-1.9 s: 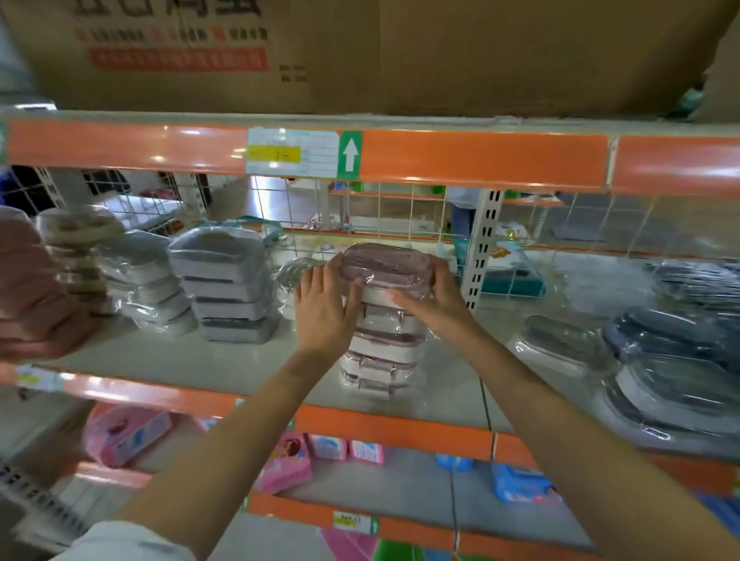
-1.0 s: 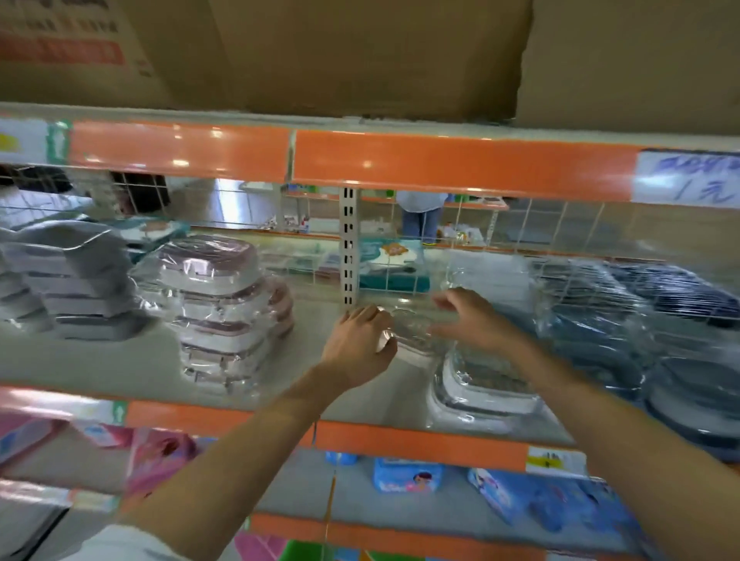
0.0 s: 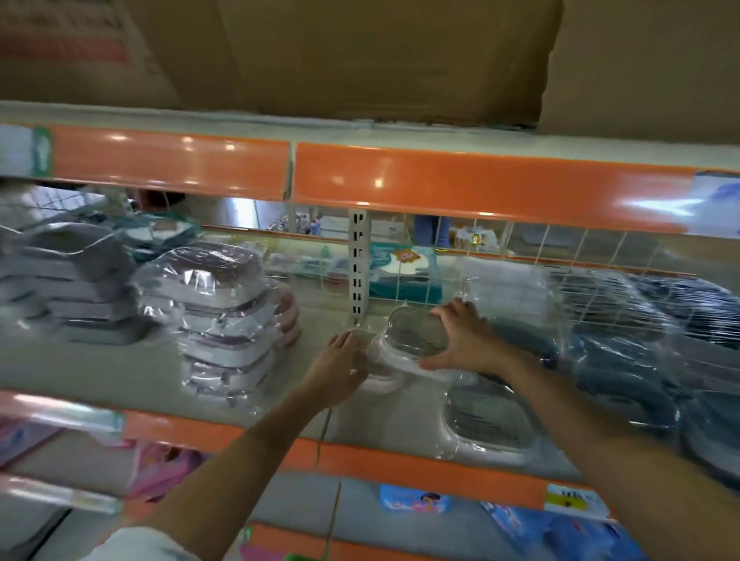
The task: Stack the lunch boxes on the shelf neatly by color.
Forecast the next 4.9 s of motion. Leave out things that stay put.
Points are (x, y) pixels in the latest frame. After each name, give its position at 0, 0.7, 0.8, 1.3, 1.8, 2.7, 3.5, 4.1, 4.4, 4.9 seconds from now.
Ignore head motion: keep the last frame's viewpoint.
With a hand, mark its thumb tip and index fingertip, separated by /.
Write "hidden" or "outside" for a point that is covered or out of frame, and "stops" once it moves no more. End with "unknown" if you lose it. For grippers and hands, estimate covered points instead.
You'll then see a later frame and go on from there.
green-lidded white lunch box: (376, 369) (375, 374) (374, 375) (374, 374) (358, 374) (357, 371) (364, 375) (372, 370) stops
green-lidded white lunch box: (419, 338) (378, 344) (377, 343) (378, 342) (362, 344) (365, 349) (370, 353) stops
green-lidded white lunch box: (487, 421) (487, 421) (487, 421) (470, 415) (416, 351) (375, 320) stops
blue oval lunch box: (523, 344) (523, 344) (523, 344) (523, 344) (523, 344) (523, 344) (523, 344) (523, 344) (519, 354) (513, 359)
blue oval lunch box: (624, 400) (624, 400) (624, 400) (624, 400) (624, 400) (624, 400) (624, 400) (624, 400) (624, 400) (614, 412)
left hand: (363, 366)/(363, 341) (363, 331)/(354, 310) (360, 329)/(354, 311) (363, 330)/(355, 313) (373, 336)/(353, 320) (347, 333)/(348, 329) (354, 360)/(347, 339) (439, 346)/(434, 304) (502, 375)/(490, 322) (523, 388)/(503, 324)
right hand: (412, 363)/(426, 307) (420, 370)/(429, 333) (437, 380)/(443, 349) (468, 437)/(460, 368) (408, 355)/(402, 324) (367, 339)/(406, 301) (379, 339)/(408, 298) (428, 350)/(442, 312) (543, 373)/(548, 340) (622, 442)/(603, 356)

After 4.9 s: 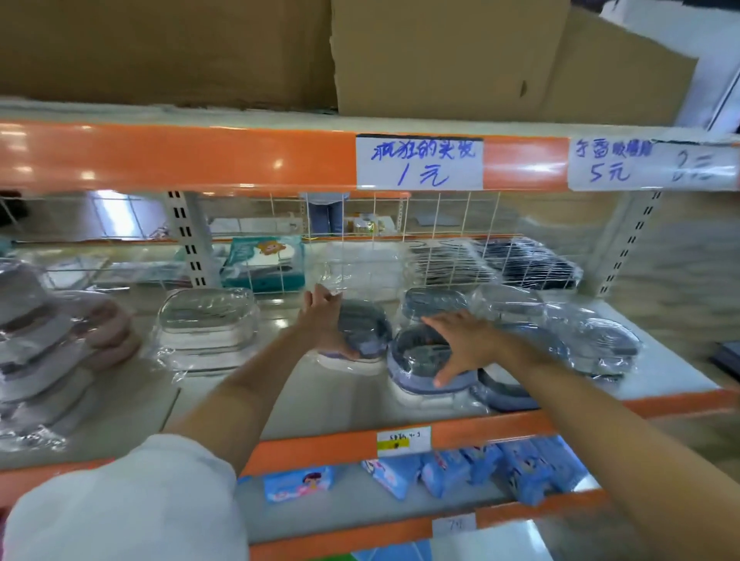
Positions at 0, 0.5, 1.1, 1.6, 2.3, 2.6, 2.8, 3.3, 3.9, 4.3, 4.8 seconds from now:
blue oval lunch box: (356, 330) (332, 357) (288, 411) stops
blue oval lunch box: (428, 357) (410, 322) (288, 375) (291, 375) stops
green-lidded white lunch box: (351, 362) (351, 362) (351, 362) (357, 348) (334, 302) (248, 279) (202, 286) (196, 299) stops
green-lidded white lunch box: (430, 396) (430, 396) (430, 396) (430, 396) (430, 396) (430, 396) (430, 396) (430, 396) (430, 396) (430, 373) (380, 304)
left hand: (361, 354)/(345, 299) (332, 394)/(311, 326) (287, 424)/(262, 354) (283, 407)/(270, 345) (269, 388)/(252, 338) (192, 347)/(200, 328) (150, 347)/(161, 331) (211, 341)/(220, 315) (404, 365)/(396, 337) (403, 359)/(394, 336) (323, 317)/(319, 288)
right hand: (434, 381)/(422, 312) (399, 344)/(412, 285) (278, 403)/(287, 327) (321, 331)/(330, 331) (321, 332)/(355, 300) (245, 307)/(271, 261) (202, 313)/(238, 252) (241, 319)/(262, 276) (448, 376)/(450, 348) (451, 402)/(435, 339) (378, 315)/(397, 309)

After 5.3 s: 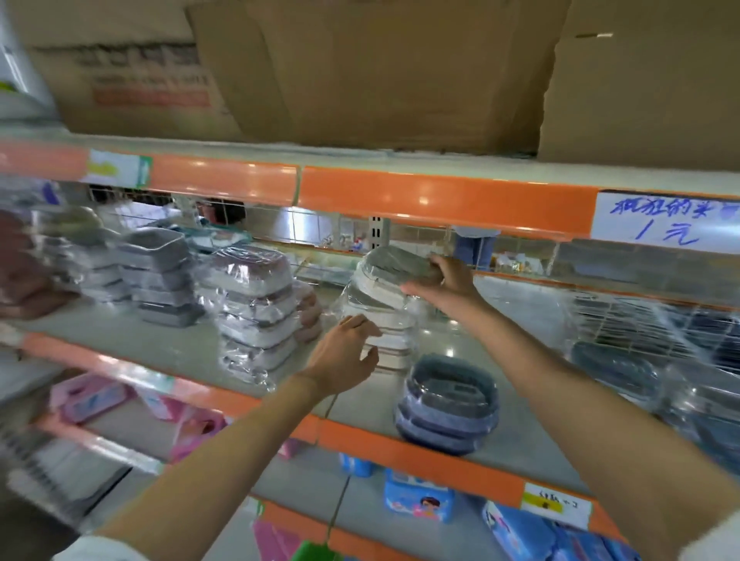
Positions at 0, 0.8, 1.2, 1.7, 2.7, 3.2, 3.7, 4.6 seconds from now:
blue oval lunch box: (445, 426) (439, 424) (477, 411) (492, 384) (526, 390) (503, 379) stops
blue oval lunch box: (451, 392) (449, 391) (478, 376) (487, 352) (506, 356) (487, 345) stops
green-lidded white lunch box: (397, 278) (377, 279) stops
blue-lidded white lunch box: (613, 372) (613, 372) (613, 372) (613, 372) (597, 372) (552, 419) (535, 425) (551, 425)
left hand: (372, 343)/(379, 328) (415, 420)/(408, 365) (459, 412)/(438, 372) (485, 388)/(453, 341) (506, 388)/(506, 328) (501, 378)/(498, 324) (492, 377)/(488, 319) (575, 460)/(578, 398)
right hand: (397, 286)/(421, 256) (442, 370)/(458, 331) (477, 399)/(487, 341) (486, 370)/(494, 322) (598, 397)/(618, 350) (568, 447)/(568, 395) (550, 460)/(556, 408) outside/(718, 405)

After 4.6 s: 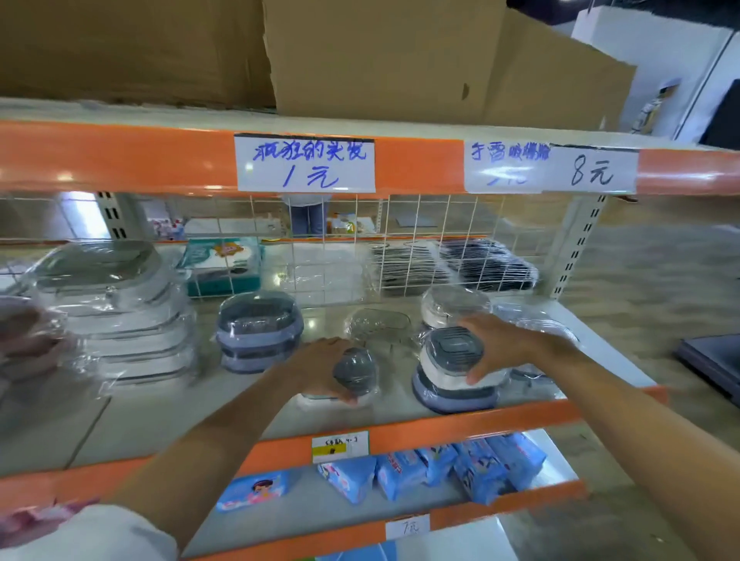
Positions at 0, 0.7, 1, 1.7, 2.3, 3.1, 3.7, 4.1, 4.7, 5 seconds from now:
blue-lidded white lunch box: (341, 375) (338, 386) (343, 386) (348, 387) (366, 344) (353, 341) stops
blue-lidded white lunch box: (461, 356) (329, 353) (343, 356) (346, 357) (363, 321) (355, 313) stops
green-lidded white lunch box: (379, 329) (379, 329) (386, 328) (367, 294) (407, 284) (347, 387) (356, 388) stops
blue oval lunch box: (454, 391) (454, 391) (454, 391) (454, 391) (454, 391) (454, 391) (460, 380) (426, 330) (252, 298) (253, 300)
left hand: (357, 400)/(360, 343) (334, 388)/(314, 318) (335, 383)/(325, 335) (329, 389)/(326, 334) (357, 348)/(353, 301) (291, 321)/(296, 296) (357, 333)/(352, 304) (323, 336)/(323, 317) (230, 369)/(234, 346) (257, 363)/(258, 344)
right hand: (461, 384)/(450, 317) (328, 377)/(331, 325) (357, 330)/(358, 314) (362, 318)/(370, 276) (399, 308)/(415, 268) (359, 410)/(346, 357) (464, 409)/(439, 336) (422, 343)/(422, 291) (244, 310)/(263, 264) (258, 306)/(274, 268)

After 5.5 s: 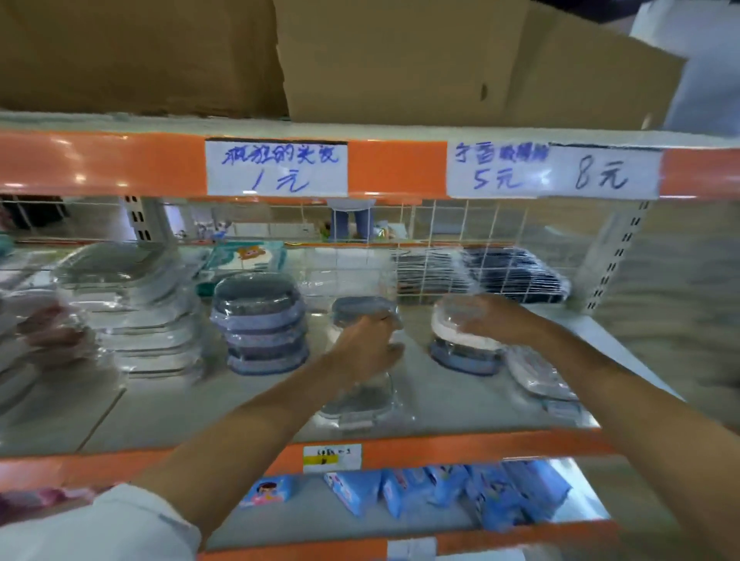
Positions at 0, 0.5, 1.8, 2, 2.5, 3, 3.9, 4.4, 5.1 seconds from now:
beige-lidded white lunch box: (466, 320) (473, 325) (445, 400) (443, 399) (444, 400) stops
beige-lidded white lunch box: (543, 372) (545, 364) (442, 362) (436, 362) (449, 366) (444, 369) (446, 382) stops
beige-lidded white lunch box: (542, 333) (542, 333) (542, 333) (542, 333) (542, 333) (542, 336) (456, 339) stops
blue oval lunch box: (465, 355) (465, 355) (465, 355) (465, 355) (465, 355) (465, 355) hidden hidden (483, 342)
left hand: (396, 342)/(397, 322) (485, 343)/(477, 285) (443, 396)/(416, 319) (442, 381)/(421, 321) (490, 399)/(471, 322) (491, 396)/(475, 335) (446, 372)/(413, 306) (450, 366)/(438, 305) (442, 364)/(433, 312)
right hand: (455, 329)/(450, 310) (561, 361)/(549, 323) (451, 383)/(453, 333) (445, 386)/(447, 332) (495, 347)/(492, 335) (536, 352)/(542, 320) (455, 349)/(460, 306) (476, 326)/(467, 305) (478, 363)/(481, 332)

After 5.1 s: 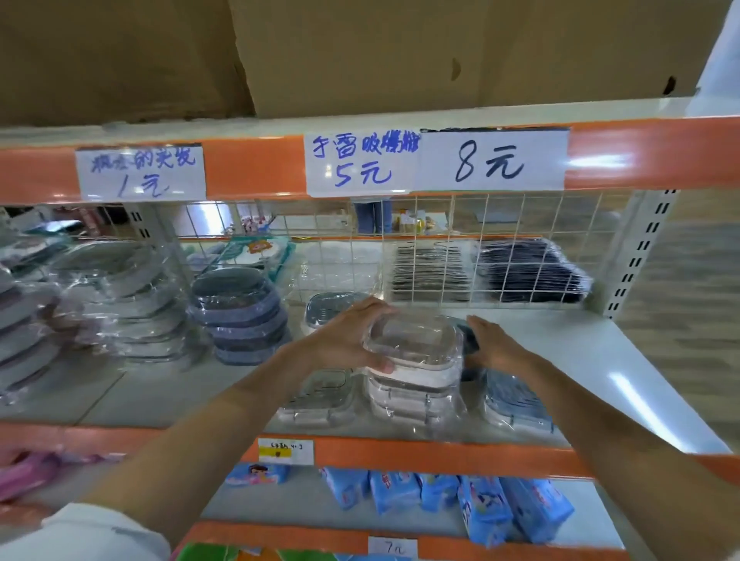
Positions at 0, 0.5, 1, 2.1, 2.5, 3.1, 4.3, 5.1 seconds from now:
green-lidded white lunch box: (319, 397) (319, 397) (319, 397) (319, 397) (319, 397) (312, 395) (302, 394) (249, 386)
blue oval lunch box: (462, 345) (481, 316) (415, 275) (227, 273) stops
blue-lidded white lunch box: (519, 401) (519, 401) (519, 401) (519, 401) (519, 401) (519, 401) (382, 285) (309, 301)
left hand: (396, 367)/(398, 311) (394, 364)/(397, 309) (375, 352)/(371, 306) (245, 374)/(250, 345) (311, 373)/(314, 338) (352, 410)/(348, 356) (323, 399)/(322, 377) (241, 413)/(246, 349)
right hand: (453, 366)/(464, 333) (468, 332)/(503, 299) (406, 294)/(431, 266) (239, 295)/(267, 256) (345, 321)/(361, 297) (440, 374)/(454, 307) (378, 308)/(403, 262) (300, 329)/(326, 273)

